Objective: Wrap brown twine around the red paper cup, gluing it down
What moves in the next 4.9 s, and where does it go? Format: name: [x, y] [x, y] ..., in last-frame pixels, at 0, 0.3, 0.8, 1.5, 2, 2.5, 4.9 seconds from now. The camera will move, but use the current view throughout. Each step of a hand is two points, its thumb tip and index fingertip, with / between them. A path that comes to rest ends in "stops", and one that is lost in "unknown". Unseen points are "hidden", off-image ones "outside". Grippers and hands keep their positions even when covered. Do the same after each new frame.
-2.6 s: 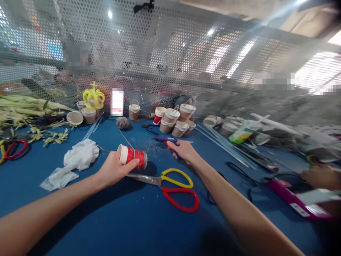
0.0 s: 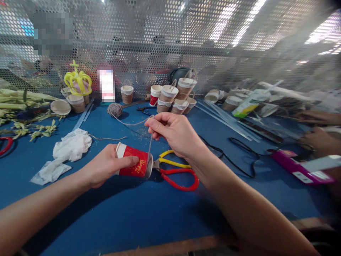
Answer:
red paper cup: [134, 161] [135, 160] [134, 158] [130, 154] [129, 154] [123, 145] [137, 133]
brown twine strand: [148, 123] [147, 126] [143, 130] [138, 137] [138, 140] [142, 133] [118, 124]
left hand: [141, 159]/[134, 163] [140, 161]/[136, 163] [140, 162]/[137, 165] [135, 156]/[134, 156] [133, 150]/[131, 150] [121, 134]/[125, 134] [99, 193]/[113, 184]
right hand: [146, 121]/[148, 127] [146, 123]/[147, 129] [142, 129]/[145, 136] [136, 136]/[139, 142] [137, 144]/[140, 147] [141, 131]/[143, 136] [152, 136]/[154, 143]

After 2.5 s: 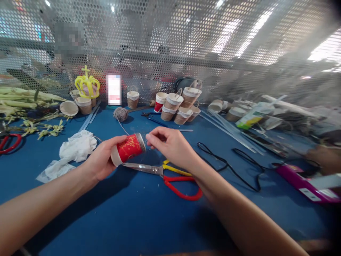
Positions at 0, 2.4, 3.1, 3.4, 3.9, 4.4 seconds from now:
red paper cup: [128, 149] [143, 138] [135, 151] [140, 158] [140, 160] [141, 166]
brown twine strand: [147, 139] [124, 128] [124, 128] [134, 141] [128, 133] [130, 143]
left hand: [128, 138]/[132, 139] [105, 195]/[118, 188] [139, 145]/[142, 151] [144, 158]/[149, 164] [147, 162]/[147, 168] [147, 163]/[145, 173]
right hand: [147, 136]/[149, 141] [158, 142]/[160, 149] [163, 150]/[157, 144] [157, 155]/[146, 144] [164, 146]/[151, 138] [154, 167]/[137, 150]

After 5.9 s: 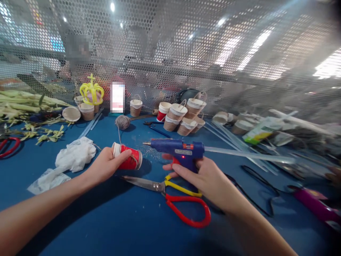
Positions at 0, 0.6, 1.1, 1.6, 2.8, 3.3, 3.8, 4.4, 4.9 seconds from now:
blue hot glue gun: [180, 151] [168, 166] [168, 169] [166, 173] [167, 165] [168, 164] [166, 172] [167, 169] [166, 162]
right hand: [171, 165]/[166, 162] [160, 174]/[170, 185] [159, 176]/[168, 184] [158, 179]/[165, 186] [161, 171]/[170, 181] [160, 171]/[173, 181] [160, 177]/[168, 187] [160, 175]/[167, 182] [159, 169]/[169, 181]

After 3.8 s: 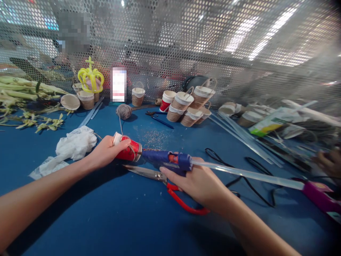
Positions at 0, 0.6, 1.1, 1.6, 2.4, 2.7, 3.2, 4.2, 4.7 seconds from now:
red paper cup: [128, 148] [128, 148] [128, 148] [128, 149] [128, 146] [127, 141] [129, 145] [140, 171] [138, 169]
blue hot glue gun: [170, 161] [171, 159] [170, 151] [172, 155] [183, 143] [187, 130] [175, 136] hidden hidden
brown twine strand: [121, 127] [121, 127] [121, 127] [121, 127] [121, 127] [121, 127] [121, 127] [166, 137] [169, 136]
right hand: [163, 166]/[171, 176] [163, 164]/[170, 171] [162, 159]/[172, 170] [166, 163]/[170, 173] [172, 154]/[179, 161] [181, 134]/[183, 142] [178, 135]/[179, 136] [171, 113]/[166, 127] [180, 110]/[176, 121]

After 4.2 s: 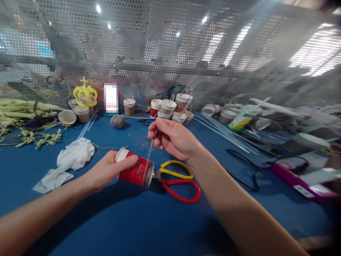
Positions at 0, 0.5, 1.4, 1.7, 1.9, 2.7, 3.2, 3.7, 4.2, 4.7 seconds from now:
red paper cup: [135, 169] [134, 167] [134, 166] [133, 165] [133, 165] [128, 159] [127, 156] [122, 144] [129, 151] [130, 158]
brown twine strand: [153, 138] [156, 137] [150, 133] [150, 135] [152, 132] [140, 141] [130, 137] [122, 133] stops
left hand: [140, 157]/[137, 167] [138, 156]/[137, 166] [136, 164]/[138, 174] [136, 165]/[138, 174] [136, 164]/[135, 176] [129, 146]/[130, 153] [120, 139]/[131, 143] [121, 136]/[127, 138] [128, 143]/[137, 147] [135, 152]/[138, 156]
right hand: [155, 118]/[152, 130] [162, 115]/[160, 124] [152, 127]/[152, 135] [151, 128]/[151, 136] [153, 127]/[153, 135] [140, 138]/[142, 144] [133, 144]/[132, 146] [148, 130]/[149, 142] [144, 148]/[148, 150] [152, 151]/[146, 148]

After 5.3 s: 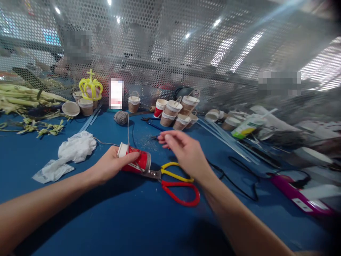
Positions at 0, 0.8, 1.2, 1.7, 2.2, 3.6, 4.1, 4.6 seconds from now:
red paper cup: [134, 159] [133, 155] [131, 151] [126, 148] stops
blue hot glue gun: [170, 140] [170, 139] [184, 136] [177, 159] [173, 161] [175, 158] [176, 157] [175, 161]
left hand: [141, 154]/[140, 161] [138, 149]/[138, 158] [135, 144]/[136, 152] [131, 137]/[132, 144] [129, 135]/[131, 142] [133, 140]/[135, 149] [133, 142]/[135, 150] [131, 139]/[131, 148]
right hand: [168, 135]/[161, 134] [173, 143]/[174, 146] [174, 148]/[171, 148] [164, 166]/[167, 170] [164, 169]/[168, 174] [167, 159]/[167, 170] [167, 158]/[167, 168] [166, 165]/[166, 173]

